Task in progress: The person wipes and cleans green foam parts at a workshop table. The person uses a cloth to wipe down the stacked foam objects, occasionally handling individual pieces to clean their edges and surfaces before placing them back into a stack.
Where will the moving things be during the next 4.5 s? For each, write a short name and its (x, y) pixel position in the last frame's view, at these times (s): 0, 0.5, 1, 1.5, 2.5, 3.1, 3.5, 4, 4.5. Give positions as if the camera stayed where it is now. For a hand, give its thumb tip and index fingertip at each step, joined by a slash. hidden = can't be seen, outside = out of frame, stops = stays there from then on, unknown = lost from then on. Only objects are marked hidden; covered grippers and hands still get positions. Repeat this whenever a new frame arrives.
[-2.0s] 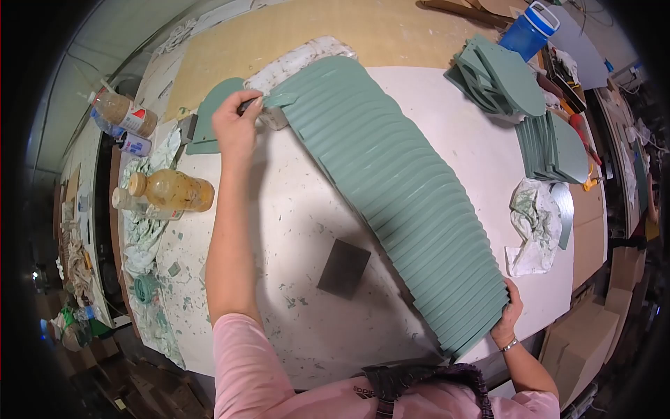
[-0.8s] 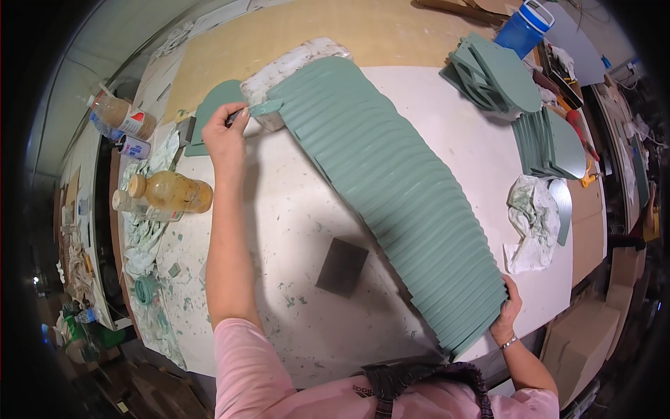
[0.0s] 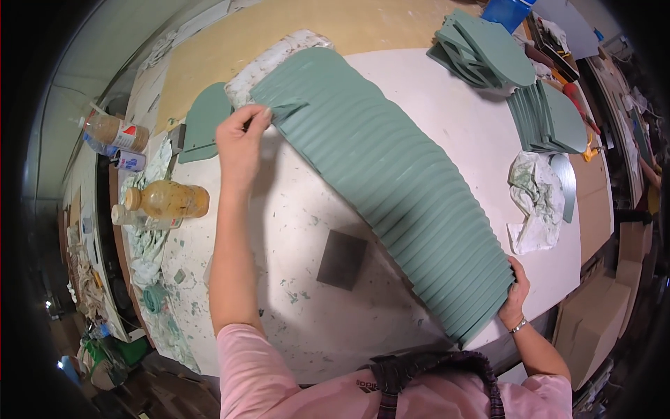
putty knife with green filler: (278, 111) (300, 102) (268, 137) (270, 146) (211, 290) (229, 289) stops
small gray sanding block: (208, 272) (208, 272) (208, 272) (208, 272) (208, 272) (203, 256) (322, 75) (274, 118) (306, 109)
left hand: (262, 111)/(264, 113) (285, 102)/(284, 103) (251, 143)/(254, 143) (258, 151)/(261, 156) (204, 295)/(208, 296) (210, 261)/(200, 249) (312, 79)/(318, 64) (263, 118)/(272, 105) (293, 117)/(307, 104)

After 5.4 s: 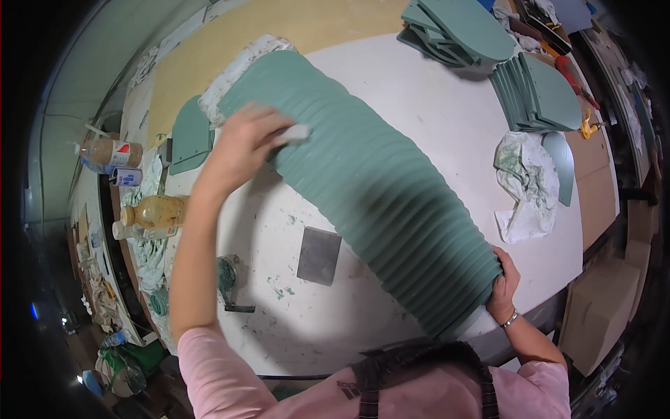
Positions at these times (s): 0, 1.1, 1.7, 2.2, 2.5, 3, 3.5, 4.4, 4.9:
small gray sanding block: (294, 133) (346, 90) (242, 136) (343, 132) (314, 112) (329, 128) (315, 147) (273, 180) (270, 173)
left hand: (282, 133)/(291, 118) (332, 87)/(332, 84) (252, 144)/(246, 134) (312, 140)/(320, 125) (294, 127)/(302, 110) (292, 138)/(317, 118) (283, 153)/(317, 139) (249, 186)/(283, 166) (252, 187)/(269, 162)

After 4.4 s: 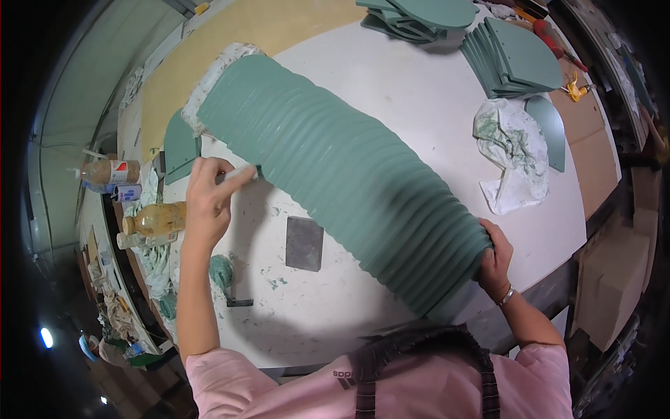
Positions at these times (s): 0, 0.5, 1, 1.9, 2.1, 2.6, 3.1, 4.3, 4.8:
small gray sanding block: (247, 173) (243, 167) (278, 118) (231, 78) (213, 120) (204, 106) (200, 154) (218, 277) (218, 277)
green-stained white wiping cloth: (511, 153) (511, 153) (511, 153) (511, 153) (511, 153) (511, 153) (511, 153) (494, 167) (418, 235)
left hand: (230, 182)/(256, 159) (233, 183)/(244, 158) (270, 124)/(280, 103) (223, 83)/(228, 70) (204, 119)/(212, 107) (195, 111)/(202, 100) (197, 164)/(198, 150) (495, 164)/(505, 148) (428, 268)/(457, 242)
right hand: (486, 247)/(483, 219) (487, 244)/(482, 217) (488, 243)/(483, 218) (489, 246)/(480, 219) (491, 247)/(482, 221) (491, 248)/(483, 222) (491, 244)/(483, 218) (463, 238)/(471, 219) (444, 273)/(462, 202)

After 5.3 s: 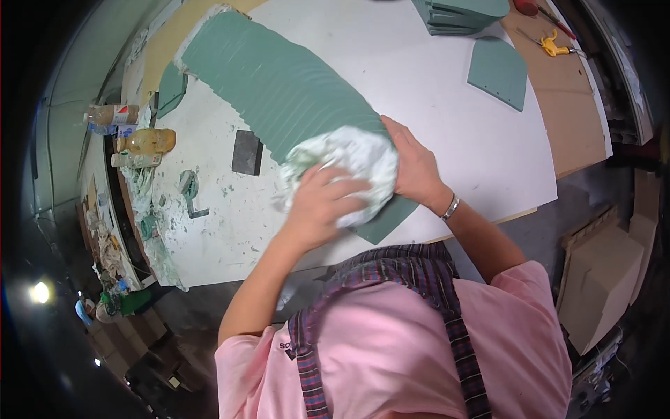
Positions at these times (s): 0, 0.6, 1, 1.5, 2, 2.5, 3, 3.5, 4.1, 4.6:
green-stained white wiping cloth: (343, 173) (307, 161) (281, 196) (283, 129) (232, 134) (238, 125) (247, 88) (254, 80) (247, 101) (243, 83)
left hand: (330, 207)/(347, 202) (325, 182)/(333, 166) (285, 186)/(286, 177) (297, 120)/(303, 112) (235, 123)/(231, 117) (234, 120)/(231, 110) (274, 58)/(271, 52) (272, 58)/(278, 50) (259, 86)/(260, 74) (259, 72)/(257, 64)
right hand: (367, 179)/(386, 117) (353, 199)/(373, 118) (352, 198)/(375, 120) (329, 152)/(353, 95) (332, 153)/(355, 95) (317, 117)/(336, 63) (278, 100)/(306, 55) (281, 101)/(311, 54) (282, 100)/(311, 56) (277, 99)/(309, 52)

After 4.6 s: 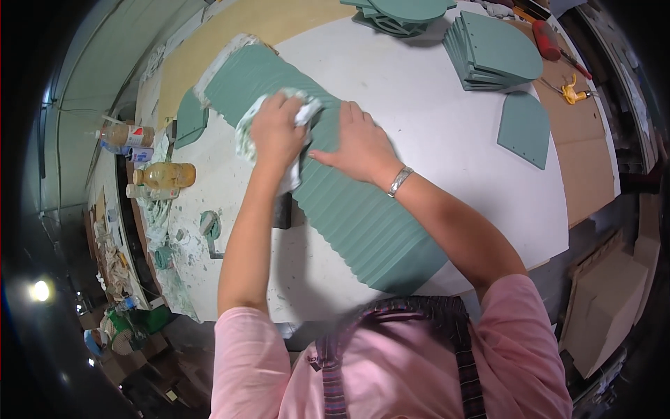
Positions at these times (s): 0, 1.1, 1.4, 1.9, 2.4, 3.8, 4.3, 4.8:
green-stained white wiping cloth: (277, 131) (251, 119) (259, 100) (250, 105) (243, 102) (244, 98) (239, 122) (244, 112)
left hand: (295, 121)/(293, 112) (263, 96)/(258, 89) (291, 72)/(286, 65) (258, 95)/(252, 82) (273, 96)/(275, 85) (281, 79)/(279, 79) (270, 99)/(267, 95) (278, 83)/(277, 75)

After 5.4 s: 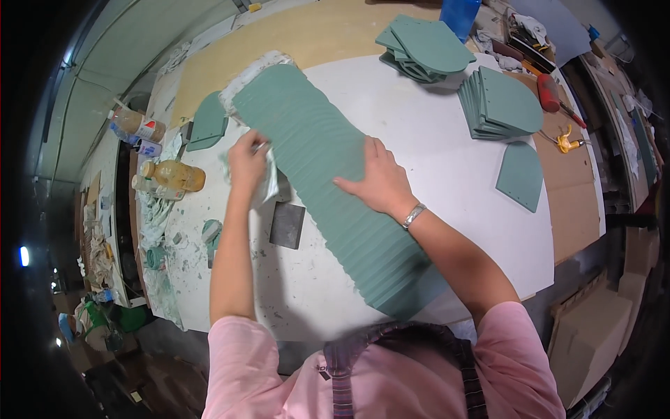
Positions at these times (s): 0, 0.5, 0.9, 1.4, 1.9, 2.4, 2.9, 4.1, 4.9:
putty knife with green filler: (210, 249) (210, 249) (210, 249) (210, 249) (215, 249) (212, 235) (218, 251) (246, 139) (256, 135)
green-stained white wiping cloth: (262, 173) (257, 153) (308, 185) (368, 169) (403, 172) (422, 172) (417, 171) (407, 160) (404, 161)
left hand: (266, 148)/(264, 143) (275, 167)/(276, 152) (299, 167)/(299, 150) (307, 193)/(310, 174) (214, 253)/(212, 254) (215, 233)/(210, 227) (213, 249)/(210, 248) (232, 130)/(235, 129) (247, 122)/(246, 121)
right hand: (341, 181)/(371, 142) (340, 181)/(369, 139) (344, 178)/(370, 140) (394, 177)/(389, 158) (412, 175)/(424, 138) (375, 169)/(388, 145) (372, 171)/(388, 148) (361, 184)/(377, 153) (360, 185)/(377, 153)

